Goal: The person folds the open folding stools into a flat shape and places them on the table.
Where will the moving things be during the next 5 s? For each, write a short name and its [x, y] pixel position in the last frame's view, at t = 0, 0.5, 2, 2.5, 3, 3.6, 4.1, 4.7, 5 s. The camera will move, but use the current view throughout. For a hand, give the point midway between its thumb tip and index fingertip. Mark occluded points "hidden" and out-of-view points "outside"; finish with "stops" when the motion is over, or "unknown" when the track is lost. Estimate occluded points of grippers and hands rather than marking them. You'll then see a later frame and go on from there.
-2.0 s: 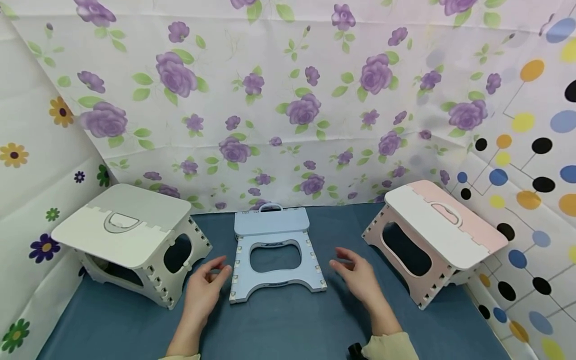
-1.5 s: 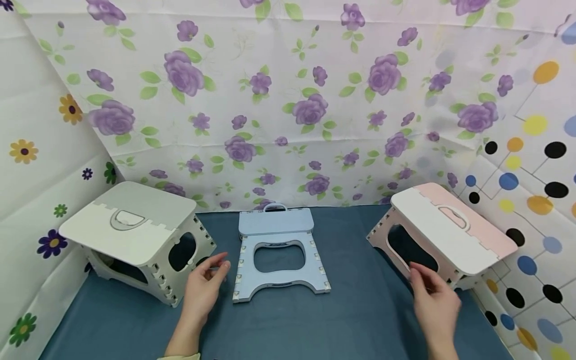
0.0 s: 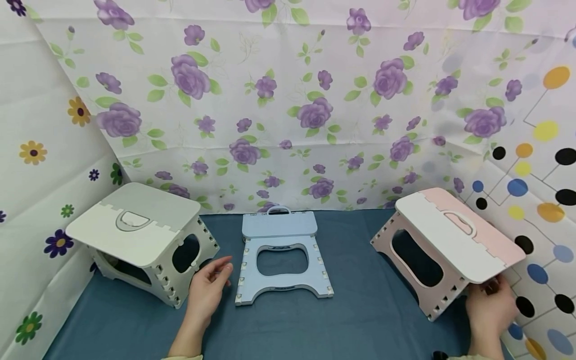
pink and white folding stool: [443, 248] [440, 247] hidden hidden hidden [409, 251] [408, 250] [407, 248] [403, 244]
left hand: [230, 259] [230, 259] [232, 259] [236, 260] [258, 261] [320, 264] [343, 270] [347, 275] [348, 279]

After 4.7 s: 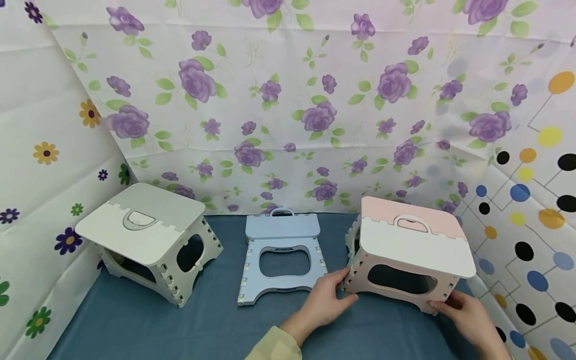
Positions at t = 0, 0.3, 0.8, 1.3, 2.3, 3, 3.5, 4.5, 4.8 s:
pink and white folding stool: [409, 251] [405, 247] [399, 245] stops
right hand: [423, 290] [421, 282] [421, 273] stops

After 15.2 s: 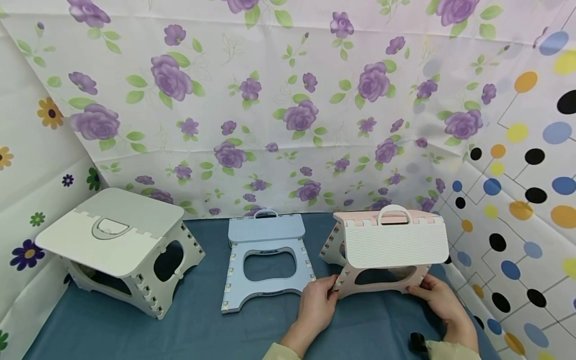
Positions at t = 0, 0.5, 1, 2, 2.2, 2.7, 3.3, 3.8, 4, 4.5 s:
pink and white folding stool: [386, 250] [386, 251] [387, 253] [392, 260] stops

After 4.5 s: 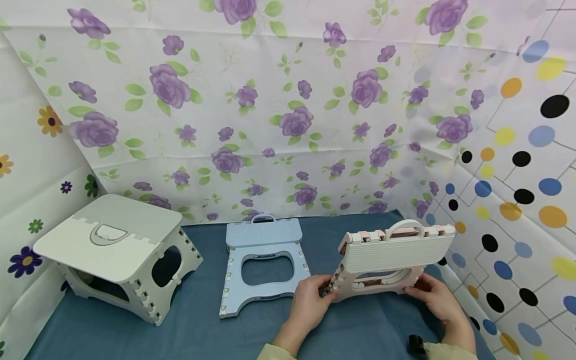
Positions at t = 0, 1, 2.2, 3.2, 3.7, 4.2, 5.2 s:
pink and white folding stool: [388, 260] [380, 248] [362, 253] stops
left hand: [332, 283] [335, 276] [337, 278] [333, 275] [333, 279] [334, 276] [235, 271]
right hand: [398, 275] [400, 270] [403, 269] [400, 266] [402, 264] [405, 262] [390, 245]

